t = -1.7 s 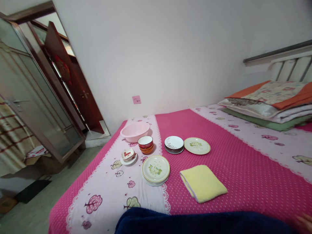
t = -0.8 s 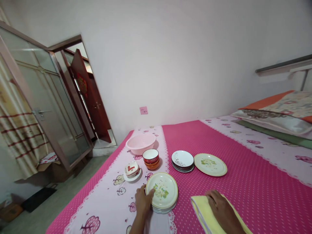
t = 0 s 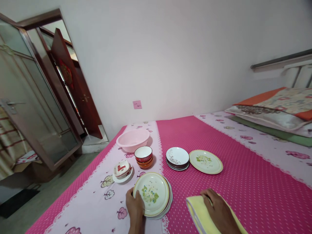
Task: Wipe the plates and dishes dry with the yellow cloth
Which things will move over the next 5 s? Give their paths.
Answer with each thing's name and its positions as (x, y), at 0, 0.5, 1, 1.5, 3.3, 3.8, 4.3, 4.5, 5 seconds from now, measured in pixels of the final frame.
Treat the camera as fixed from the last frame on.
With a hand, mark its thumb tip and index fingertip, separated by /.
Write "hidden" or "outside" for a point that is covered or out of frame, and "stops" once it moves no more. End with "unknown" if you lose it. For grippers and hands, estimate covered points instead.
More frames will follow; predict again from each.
yellow-rimmed floral plate: (151, 194) (149, 189) (144, 190) (136, 186) (119, 185) (116, 186) (115, 185) (115, 184) (117, 187)
left hand: (136, 190)/(135, 188) (136, 180)/(133, 179) (137, 181)/(144, 175) (130, 179)/(137, 174) (114, 183)/(119, 174) (113, 183)/(116, 176) stops
right hand: (204, 195)/(202, 198) (203, 194)/(202, 198) (197, 178)/(196, 179) (186, 160)/(186, 161) unknown

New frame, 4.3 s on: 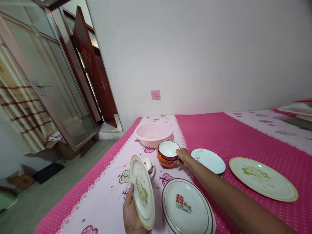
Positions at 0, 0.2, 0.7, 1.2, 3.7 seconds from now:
yellow-rimmed floral plate: (142, 192) (142, 190) (143, 192) (151, 193) (173, 198)
stack of small white dark-rimmed plates: (209, 162) (209, 162) (209, 162) (206, 162) (203, 159)
left hand: (135, 184)/(139, 176) (134, 184)/(140, 177) (134, 184)/(139, 177) (138, 183)/(149, 177) (156, 182)/(162, 172)
right hand: (172, 149)/(173, 150) (174, 151)/(175, 152) (208, 166)/(206, 164) (218, 162)/(216, 165) (278, 202)/(274, 195)

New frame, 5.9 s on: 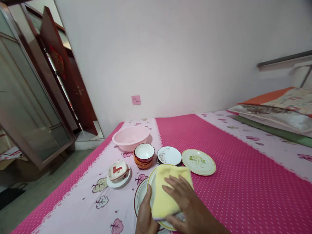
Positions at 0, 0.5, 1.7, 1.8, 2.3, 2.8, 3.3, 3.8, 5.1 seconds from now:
yellow-rimmed floral plate: (165, 197) (178, 199) (185, 209) (185, 212) (176, 206) (168, 197) (168, 199) hidden (168, 195)
yellow cloth: (171, 190) (168, 202) (173, 200) (175, 197) (188, 192) (182, 186) (182, 184) (171, 202) (163, 205)
left hand: (153, 185)/(165, 180) (153, 184)/(170, 190) (155, 187)/(166, 187) (157, 188)/(167, 186) (157, 191)/(166, 187) (147, 183)/(160, 178) (147, 183)/(163, 180) unknown
right hand: (172, 209)/(165, 186) (161, 218)/(151, 198) (164, 205)/(154, 193) (167, 200)/(156, 188) (181, 180)/(179, 168) (182, 177)/(181, 166) (180, 189)/(171, 178) (170, 204)/(155, 191) (162, 214)/(153, 209)

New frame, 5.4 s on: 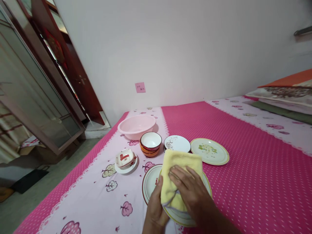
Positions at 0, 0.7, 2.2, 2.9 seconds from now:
yellow-rimmed floral plate: (186, 195) (180, 184) (188, 198) (180, 203)
yellow cloth: (180, 179) (174, 192) (210, 178) (215, 197)
left hand: (163, 174)/(176, 171) (159, 172)/(176, 172) (164, 179)/(176, 181) (162, 181)/(169, 177)
right hand: (183, 185)/(169, 176) (172, 202)/(163, 204) (207, 168)/(198, 162) (194, 168)/(184, 168)

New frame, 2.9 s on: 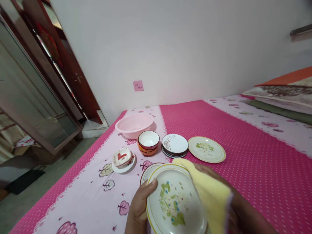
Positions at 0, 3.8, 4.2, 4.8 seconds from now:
yellow-rimmed floral plate: (176, 201) (166, 171) (165, 193) (160, 180)
yellow cloth: (211, 195) hidden (192, 194) (204, 185)
left hand: (159, 180)/(166, 175) (146, 168)/(143, 163) (149, 170)/(147, 161) (143, 166)/(141, 160)

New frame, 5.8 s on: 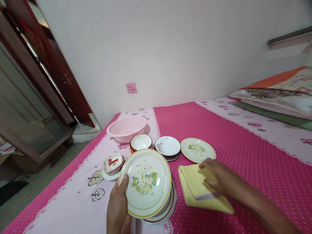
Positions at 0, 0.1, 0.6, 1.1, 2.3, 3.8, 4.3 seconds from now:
yellow-rimmed floral plate: (145, 183) (145, 182) (146, 182) (165, 178) hidden (198, 150) (198, 150)
left hand: (130, 175)/(130, 167) (131, 175)/(130, 167) (132, 175)/(132, 167) (149, 174)/(147, 167) (125, 177)/(127, 171) (130, 175)/(132, 171) (127, 176)/(129, 171)
right hand: (208, 179)/(200, 169) (210, 190)/(200, 179) (201, 193)/(195, 184) (181, 173)/(179, 182) unknown

